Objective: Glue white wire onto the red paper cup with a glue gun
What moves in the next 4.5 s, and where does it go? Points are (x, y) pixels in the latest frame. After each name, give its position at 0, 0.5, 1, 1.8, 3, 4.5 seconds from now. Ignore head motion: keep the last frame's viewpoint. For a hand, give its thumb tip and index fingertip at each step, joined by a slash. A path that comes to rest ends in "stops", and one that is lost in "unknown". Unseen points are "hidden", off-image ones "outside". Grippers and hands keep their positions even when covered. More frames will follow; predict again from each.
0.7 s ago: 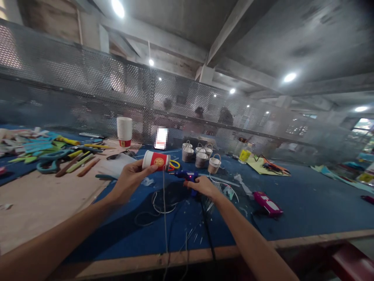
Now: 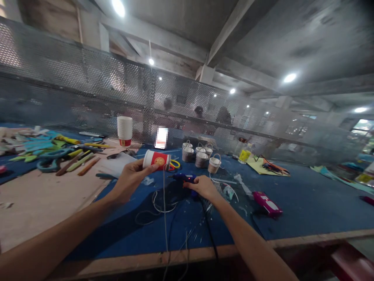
red paper cup: (157, 161) (156, 161) (156, 161) (163, 174) (165, 178) (166, 176)
white wire: (166, 226) (166, 227) (167, 223) (182, 233) stops
left hand: (159, 165)/(160, 164) (159, 165)/(160, 162) (159, 165)/(159, 163) (168, 178)/(165, 176) (169, 182)/(165, 180) (167, 177)/(167, 178)
right hand: (184, 183)/(199, 190) (186, 183)/(194, 186) (167, 183)/(164, 184) (185, 168)/(185, 172) (183, 171)/(183, 174) (180, 173)/(179, 176)

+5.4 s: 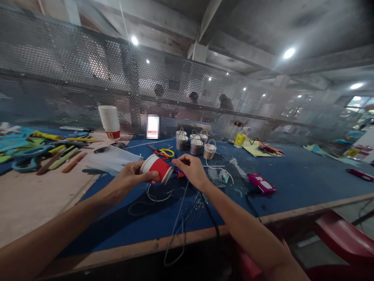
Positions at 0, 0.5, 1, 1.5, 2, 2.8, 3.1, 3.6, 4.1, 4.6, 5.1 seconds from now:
red paper cup: (157, 169) (158, 169) (153, 162) (146, 156) (138, 152) (136, 159) stops
blue glue gun: (178, 171) (178, 171) (178, 171) (178, 171) (179, 169) (177, 157) (177, 164) (175, 170) stops
white wire: (177, 220) (177, 220) (177, 219) (179, 216) (175, 219) (175, 214) stops
left hand: (160, 175)/(159, 172) (160, 178)/(161, 172) (156, 164)/(156, 163) (151, 159)/(151, 157) (144, 157)/(144, 153) (143, 160)/(141, 159) (142, 160)/(143, 159) (146, 162)/(145, 159) stops
right hand: (173, 160)/(176, 165) (171, 163)/(174, 168) (176, 158)/(175, 163) (167, 170)/(168, 172) (181, 173)/(190, 177) (176, 166)/(178, 169) (173, 172)/(175, 170) (173, 177)/(175, 175) (172, 179)/(175, 176) stops

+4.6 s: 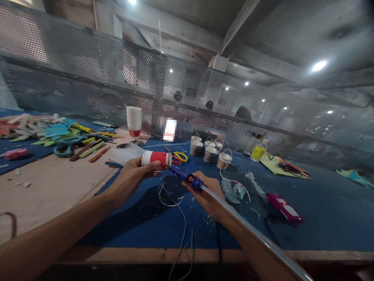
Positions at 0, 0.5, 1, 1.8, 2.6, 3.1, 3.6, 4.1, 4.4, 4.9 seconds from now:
blue glue gun: (189, 177) (189, 178) (189, 177) (190, 176) (191, 175) (192, 174) (193, 173) stops
left hand: (162, 162)/(162, 160) (163, 162)/(163, 159) (163, 163)/(163, 160) (163, 164)/(163, 161) (164, 165)/(163, 163) (164, 166)/(163, 164) (164, 167)/(162, 165) (165, 168)/(163, 164) stops
right hand: (187, 186)/(190, 184) (187, 187)/(191, 183) (186, 185)/(191, 184) (187, 182)/(192, 184) (189, 181)/(194, 183) (190, 180)/(194, 183) stops

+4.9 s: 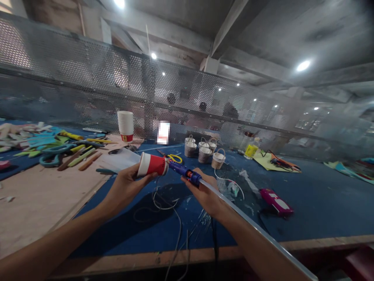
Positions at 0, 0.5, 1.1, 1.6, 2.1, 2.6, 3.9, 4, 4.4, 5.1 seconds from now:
red paper cup: (153, 165) (150, 163) (146, 162) (147, 163) (163, 152) (167, 163) (173, 172) stops
blue glue gun: (187, 173) (185, 175) (189, 169) (189, 175) (191, 176) (194, 178) stops
left hand: (158, 173)/(158, 166) (155, 170)/(154, 167) (151, 164)/(150, 163) (154, 166)/(153, 163) (169, 155)/(168, 153) (173, 166)/(173, 162) (178, 177)/(176, 174) stops
right hand: (184, 180)/(190, 182) (182, 182)/(186, 184) (188, 175)/(196, 182) (189, 178)/(199, 185) (178, 168)/(173, 174) (188, 164)/(186, 166) (191, 163)/(190, 166) stops

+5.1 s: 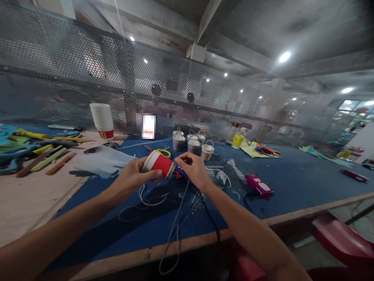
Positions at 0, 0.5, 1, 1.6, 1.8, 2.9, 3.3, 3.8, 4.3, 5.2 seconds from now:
red paper cup: (159, 165) (160, 165) (160, 164) (160, 165) (160, 162) (158, 163) (151, 157) (147, 152) (141, 150) (144, 149)
blue glue gun: (181, 172) (181, 172) (181, 172) (181, 172) (181, 172) (181, 172) (181, 172) (181, 172) (178, 165) (182, 159)
white wire: (176, 219) (176, 219) (176, 218) (175, 219) (176, 216) (172, 218) (171, 219) (168, 217) (167, 214) (163, 217)
left hand: (166, 171)/(162, 168) (164, 172)/(163, 168) (165, 173)/(162, 168) (164, 174)/(162, 168) (163, 171)/(163, 162) (161, 164)/(161, 162) (156, 160)/(155, 157) (152, 157)/(151, 151) (147, 152)/(147, 149) (149, 153)/(148, 150)
right hand: (177, 159)/(176, 162) (176, 159)/(176, 162) (176, 159)/(176, 162) (175, 160)/(176, 164) (178, 156)/(175, 161) (174, 163)/(173, 157) (173, 165)/(170, 165) (187, 169)/(195, 172) (186, 169)/(192, 174) (181, 169)/(183, 168)

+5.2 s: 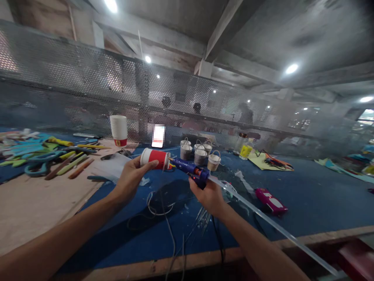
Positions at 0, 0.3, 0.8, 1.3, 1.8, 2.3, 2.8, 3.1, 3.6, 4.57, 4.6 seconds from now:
blue glue gun: (192, 170) (190, 175) (188, 176) (187, 176) (187, 177) (189, 177) (190, 176) (191, 175) (193, 173) stops
left hand: (159, 162)/(158, 159) (159, 162)/(158, 159) (158, 162)/(158, 159) (159, 162)/(159, 159) (159, 161)/(159, 159) (159, 162)/(159, 160) (160, 163)/(160, 160) (160, 163)/(160, 161) (161, 164)/(160, 162) (163, 167)/(162, 167) (163, 167)/(162, 167)

